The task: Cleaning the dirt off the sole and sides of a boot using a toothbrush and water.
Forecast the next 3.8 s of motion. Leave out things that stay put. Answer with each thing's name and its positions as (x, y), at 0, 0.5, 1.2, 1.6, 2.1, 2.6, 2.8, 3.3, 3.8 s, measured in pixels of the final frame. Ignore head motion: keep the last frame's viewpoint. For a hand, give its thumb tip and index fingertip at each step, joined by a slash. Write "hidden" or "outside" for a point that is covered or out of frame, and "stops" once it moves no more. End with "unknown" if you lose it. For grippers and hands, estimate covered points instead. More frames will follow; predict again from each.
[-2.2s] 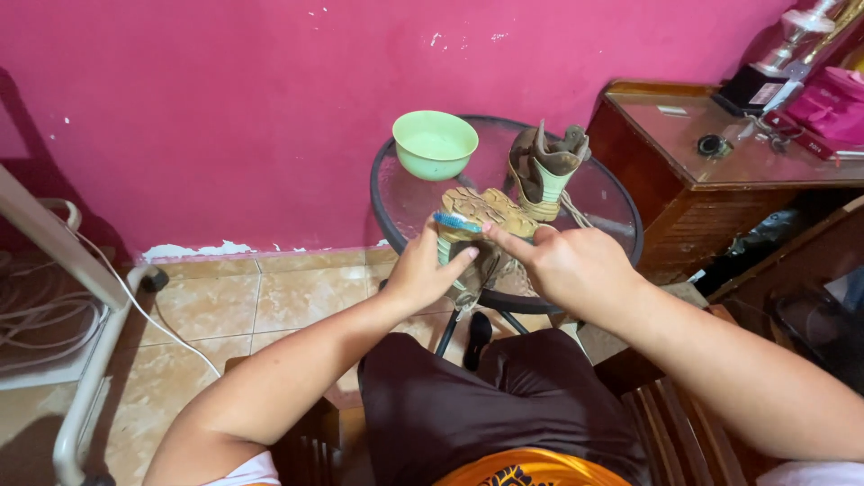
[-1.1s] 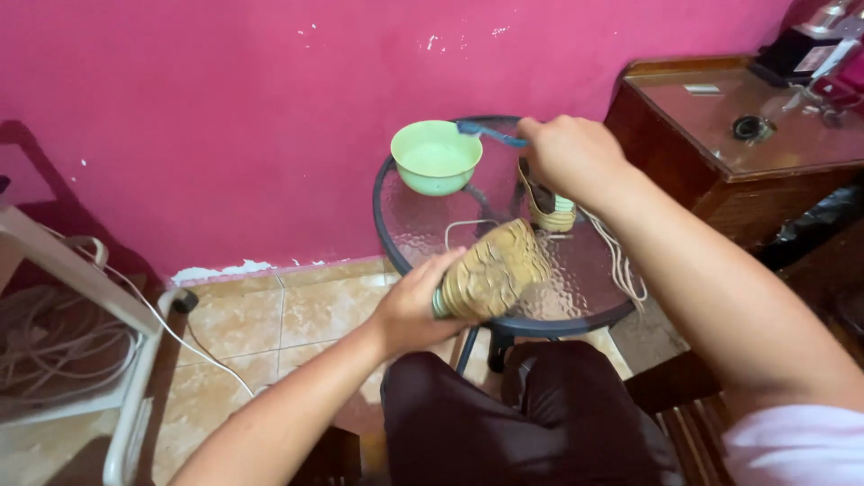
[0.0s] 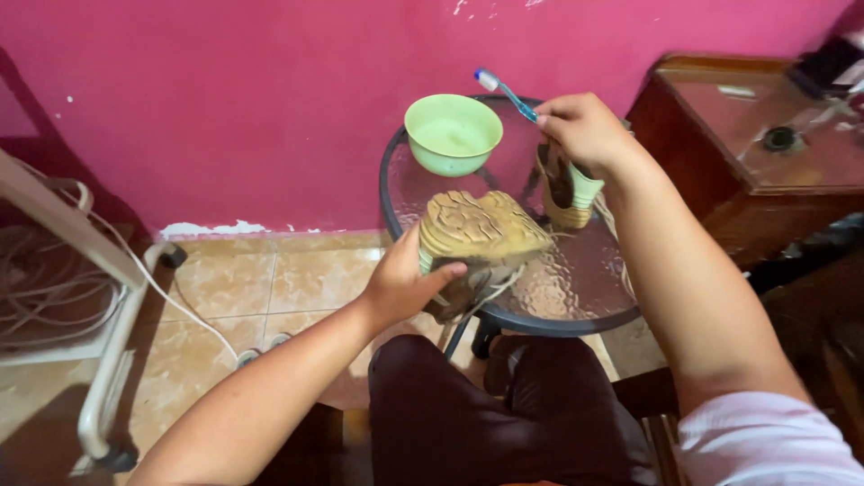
brown and mint hiking boot: (475, 247) (470, 260) (479, 264) (483, 265) (485, 280) (493, 282) stops
blue toothbrush: (510, 96) (470, 252) (464, 241) (517, 232) (508, 259) (562, 246) (556, 247) (531, 250) (569, 242)
left hand: (474, 269)/(442, 213) (472, 263)/(406, 202) (472, 270)/(426, 212) (466, 264)/(426, 217) (457, 262)/(435, 226) (462, 269)/(448, 227) (462, 270)/(449, 229) (451, 270)/(461, 231) (453, 271)/(462, 234)
right hand: (542, 124)/(532, 121) (531, 299)/(500, 275) (509, 289)/(485, 268) (548, 278)/(529, 259) (549, 306)/(524, 278) (574, 301)/(559, 276) (579, 294)/(566, 268) (565, 301)/(545, 272) (586, 291)/(572, 266)

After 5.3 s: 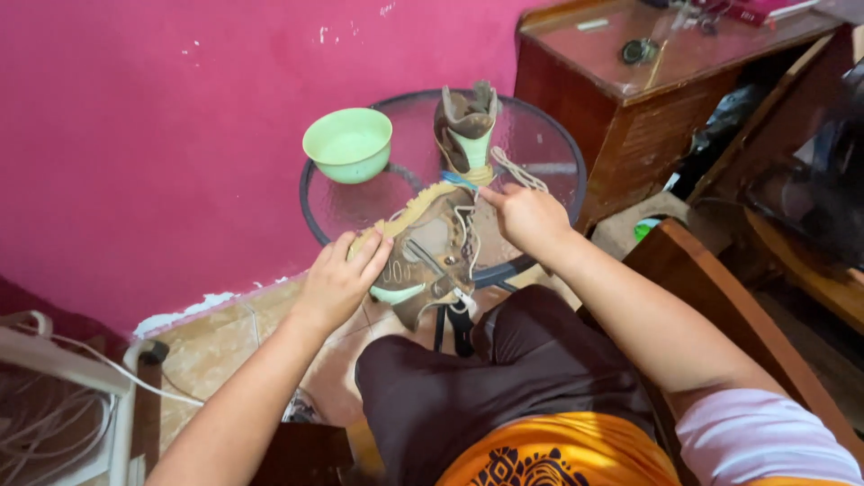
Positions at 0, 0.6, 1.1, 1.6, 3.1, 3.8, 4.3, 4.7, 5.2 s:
blue toothbrush: (466, 184) (460, 210) (457, 218) (439, 228) (433, 232) (411, 250) (467, 205) (464, 213) (497, 189)
left hand: (368, 263)/(390, 241) (365, 263)/(386, 250) (368, 265)/(387, 251) (376, 264)/(394, 252) stops
right hand: (502, 208)/(482, 194) (496, 241)/(476, 225) (495, 249)/(474, 233) (486, 253)/(459, 237) (477, 263)/(449, 244) (461, 277)/(433, 263) (506, 241)/(483, 220) (502, 248)/(483, 231) (524, 225)/(509, 207)

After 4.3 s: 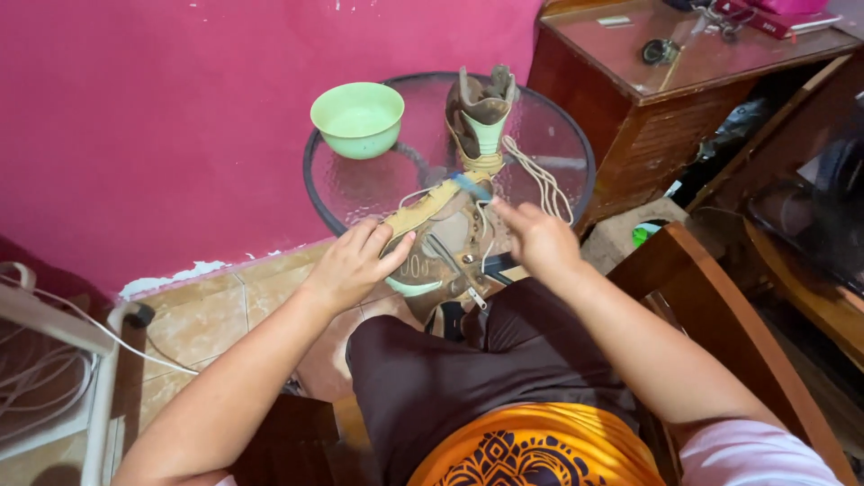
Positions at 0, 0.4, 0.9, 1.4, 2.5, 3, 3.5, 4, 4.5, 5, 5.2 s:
brown and mint hiking boot: (435, 246) (443, 239) (442, 237) (439, 240) (407, 210) (389, 194) (392, 201) (386, 201) (392, 200) stops
blue toothbrush: (478, 192) (474, 200) (508, 178) (485, 180) (575, 120) (546, 138) (436, 226) (476, 190) (410, 229) (408, 242) (398, 246)
cream shoelace: (486, 232) (486, 232) (486, 232) (502, 223) (515, 205) (499, 214) stops
left hand: (387, 248)/(410, 238) (383, 248)/(405, 238) (385, 248)/(407, 237) (383, 251)/(404, 237) (363, 258)/(356, 206) (379, 215)/(358, 207) (373, 214)/(362, 220) (367, 213)/(364, 227) stops
right hand: (514, 231)/(492, 208) (508, 238)/(491, 219) (533, 217)/(518, 197) (486, 217)/(494, 180) (575, 151)/(579, 122) (553, 173)/(554, 148) (478, 264)/(455, 245) (507, 231)/(488, 210) (457, 273)/(428, 244) (461, 272)/(430, 252) (449, 270)/(422, 257)

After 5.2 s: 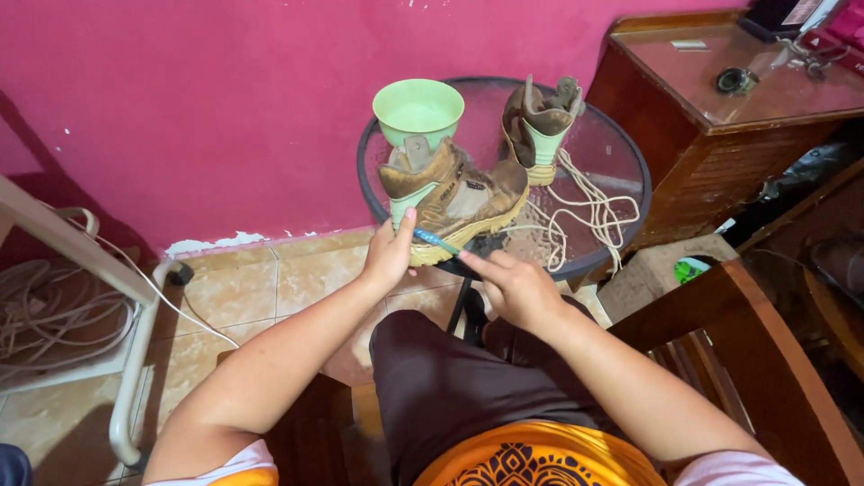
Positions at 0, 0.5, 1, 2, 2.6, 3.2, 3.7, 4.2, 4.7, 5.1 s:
brown and mint hiking boot: (450, 198) (447, 205) (455, 205) (454, 211) (448, 212) (432, 212) (422, 223) stops
blue toothbrush: (443, 244) (469, 203) (536, 57) (437, 121) (447, 98) (453, 121) (428, 197) (430, 211) (434, 208) (423, 214)
left hand: (417, 207)/(413, 220) (411, 207)/(413, 222) (413, 211)/(418, 219) (448, 248)/(423, 223) (435, 223)/(423, 224) (404, 205)/(402, 223) (393, 223)/(384, 226) stops
right hand: (490, 276)/(464, 259) (510, 243)/(488, 222) (565, 124)/(561, 79) (455, 107)/(458, 115) (474, 106)/(478, 114) (483, 158)/(474, 161) (470, 228)/(452, 212) (466, 241)/(449, 225) (472, 243)/(454, 224) (465, 249)/(446, 231)

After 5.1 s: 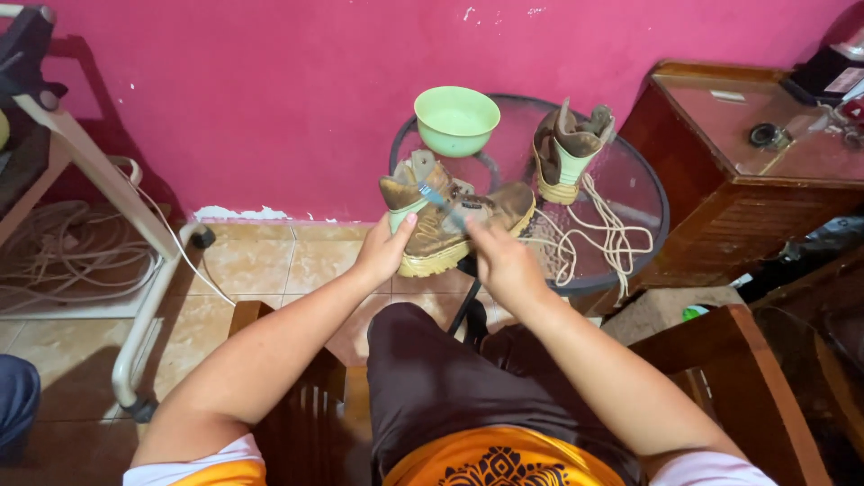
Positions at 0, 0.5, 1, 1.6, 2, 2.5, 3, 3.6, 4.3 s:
blue toothbrush: (447, 208) (450, 208) (425, 190) (422, 214) (442, 163) (461, 186) (471, 191) (450, 244) (492, 242)
left hand: (417, 212)/(409, 212) (422, 212)/(412, 209) (430, 213)/(410, 200) (430, 216)/(409, 203) (430, 218)/(410, 201) (424, 211)/(405, 200) (417, 209)/(399, 198) (412, 214)/(397, 204) (437, 228)/(409, 206)
right hand: (481, 247)/(466, 228) (484, 245)/(470, 226) (479, 219)/(454, 195) (472, 239)/(450, 219) (494, 199)/(473, 167) (501, 225)/(484, 197) (506, 233)/(492, 212) (480, 297)/(468, 268) (508, 296)/(498, 263)

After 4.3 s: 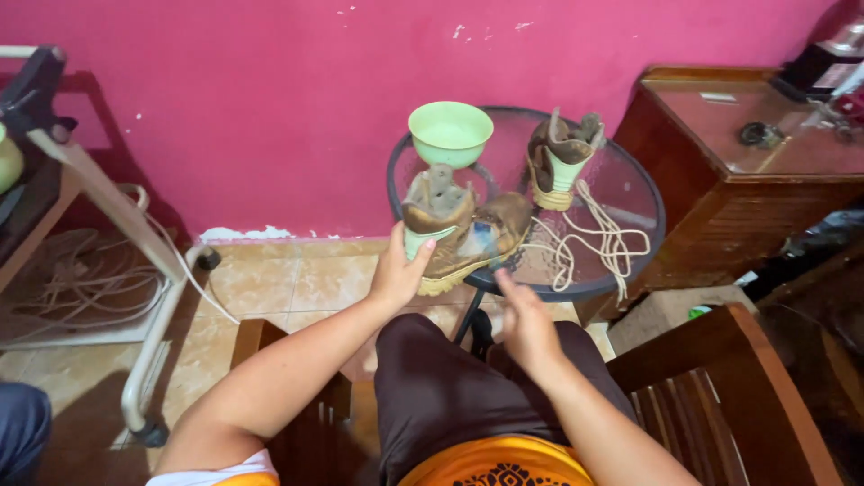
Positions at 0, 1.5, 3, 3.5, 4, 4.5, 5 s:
brown and mint hiking boot: (459, 232) (476, 253) (464, 221) (460, 217) (465, 225) (468, 232) (453, 239)
blue toothbrush: (490, 251) (516, 260) (522, 169) (466, 144) (471, 122) (480, 129) (481, 130)
left hand: (435, 240)/(408, 219) (510, 255)/(458, 219) (460, 221)/(471, 155) (453, 217)/(456, 190) (464, 228)/(463, 195) (475, 225)/(439, 221) (441, 253)/(430, 215)
right hand: (509, 304)/(497, 272) (535, 312)/(527, 282) (535, 203)/(525, 176) (482, 137)/(479, 143) (494, 134)/(490, 134) (497, 144)/(491, 146) (493, 141)/(482, 137)

